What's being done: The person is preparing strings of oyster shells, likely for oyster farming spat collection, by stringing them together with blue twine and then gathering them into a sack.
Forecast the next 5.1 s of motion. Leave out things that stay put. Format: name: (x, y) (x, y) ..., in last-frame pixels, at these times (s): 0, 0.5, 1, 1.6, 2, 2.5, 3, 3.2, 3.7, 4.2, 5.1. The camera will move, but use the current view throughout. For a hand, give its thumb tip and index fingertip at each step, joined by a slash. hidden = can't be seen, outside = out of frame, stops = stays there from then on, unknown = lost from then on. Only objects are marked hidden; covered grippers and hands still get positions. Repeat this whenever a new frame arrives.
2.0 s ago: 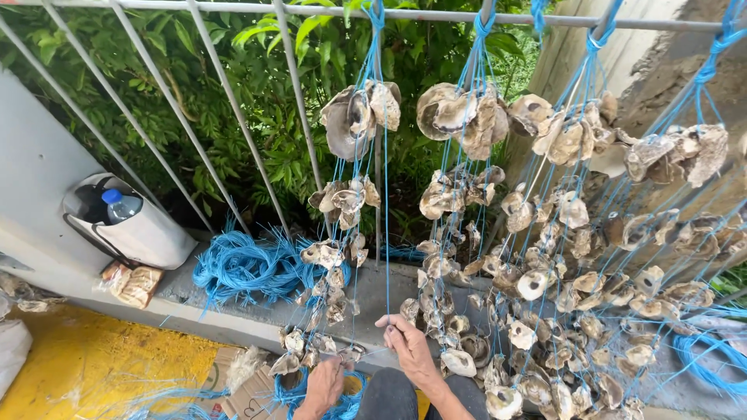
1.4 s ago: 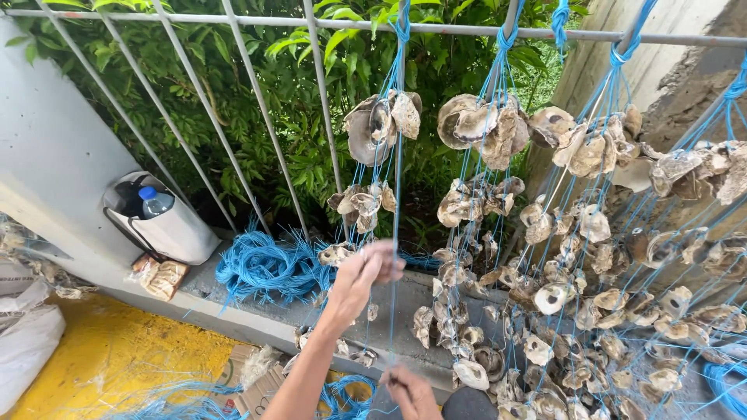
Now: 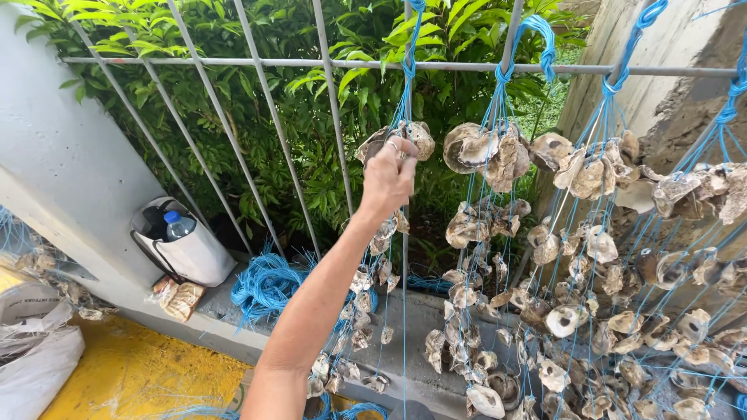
sparser bundle of oyster shells on blue twine: (379, 233) (376, 231) (369, 261) (375, 233) (374, 240) stops
left hand: (412, 159)/(412, 150) (409, 165)/(409, 165) (391, 228)/(399, 229) (352, 333)/(359, 332) (363, 346)/(371, 345) (351, 337)/(357, 333) (369, 315)/(361, 300) (411, 277)/(411, 264) (466, 243)/(472, 237) (470, 277)/(439, 250) (476, 297)/(457, 280)

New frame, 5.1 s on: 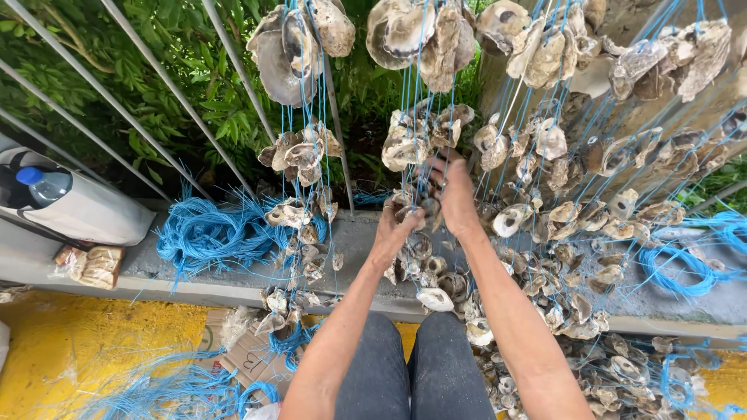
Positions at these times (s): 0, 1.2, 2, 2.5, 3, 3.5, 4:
bundle of oyster shell strings with curved blue twine end: (423, 169) (417, 177) (420, 190) (424, 182) stops
left hand: (423, 214)/(401, 197) (432, 261)/(393, 223) (425, 271)/(400, 239) (283, 308)/(288, 303) (402, 366)/(413, 367) (399, 361)/(406, 373) (422, 408)/(430, 388)
right hand: (461, 158)/(441, 150) (443, 185)/(428, 181) (397, 231)/(419, 193) (431, 314)/(459, 285) (410, 351)/(416, 321) (416, 354)/(423, 321) (439, 361)/(431, 336)

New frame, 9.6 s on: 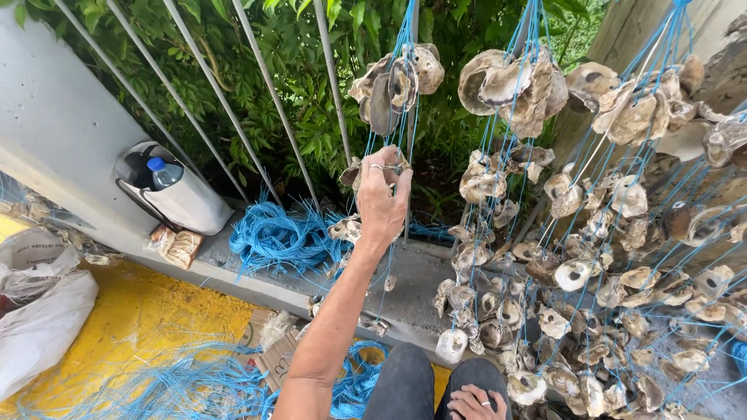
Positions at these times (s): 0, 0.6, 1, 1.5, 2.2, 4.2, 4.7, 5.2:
sparser bundle of oyster shells on blue twine: (376, 184) (381, 189) (379, 184) (369, 191) (368, 170) stops
left hand: (406, 170)/(393, 150) (399, 150)/(415, 142) (339, 164)/(357, 162) (303, 306)/(309, 303) outside unknown

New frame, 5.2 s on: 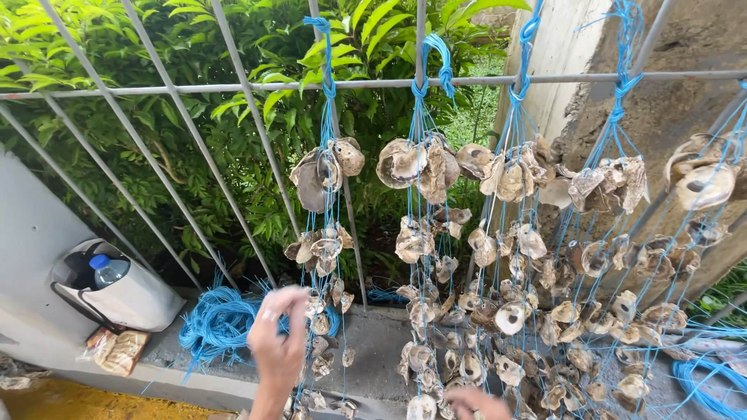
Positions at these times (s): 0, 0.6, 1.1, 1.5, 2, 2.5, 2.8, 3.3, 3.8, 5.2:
bundle of oyster shell strings with curved blue twine end: (420, 257) (428, 243) stops
left hand: (301, 300)/(302, 290) (433, 83)/(413, 85) (430, 81)/(418, 96) (428, 85)/(416, 96) (431, 100)/(414, 95) (428, 98)/(418, 98) (429, 97)/(420, 99) (430, 98)/(421, 100) (425, 82)/(418, 93) (424, 83)/(420, 93)
right hand: (463, 396)/(450, 381) (461, 166)/(454, 137) (427, 58)/(444, 13) (431, 43)/(432, 42) (433, 52)/(430, 50) (432, 50)/(432, 48) (432, 45)/(432, 46) (432, 51)/(433, 50) (432, 52)/(435, 50) (434, 53)/(436, 56)

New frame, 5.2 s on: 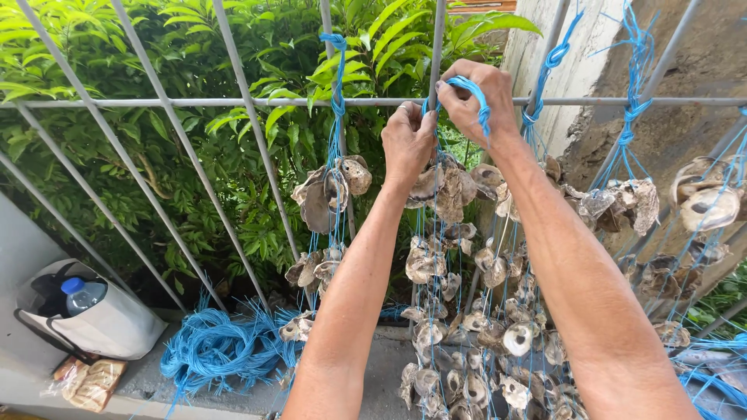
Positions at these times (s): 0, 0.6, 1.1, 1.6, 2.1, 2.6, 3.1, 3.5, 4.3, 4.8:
left hand: (432, 110)/(428, 120) (434, 117)/(430, 128) (425, 110)/(429, 122) (423, 112)/(429, 127) (422, 120)/(426, 122) (424, 119)/(431, 123) (436, 117)/(436, 121) (416, 110)/(426, 125) (419, 111)/(429, 123) (415, 132)/(428, 141)
right hand: (445, 82)/(446, 84) (443, 88)/(447, 83) (454, 74)/(451, 70) (442, 85)/(443, 83) (442, 81)/(442, 83) (446, 84)/(447, 87) (460, 66)/(455, 74) (445, 83)/(445, 85) (449, 137)/(439, 116) (444, 141)/(439, 121)

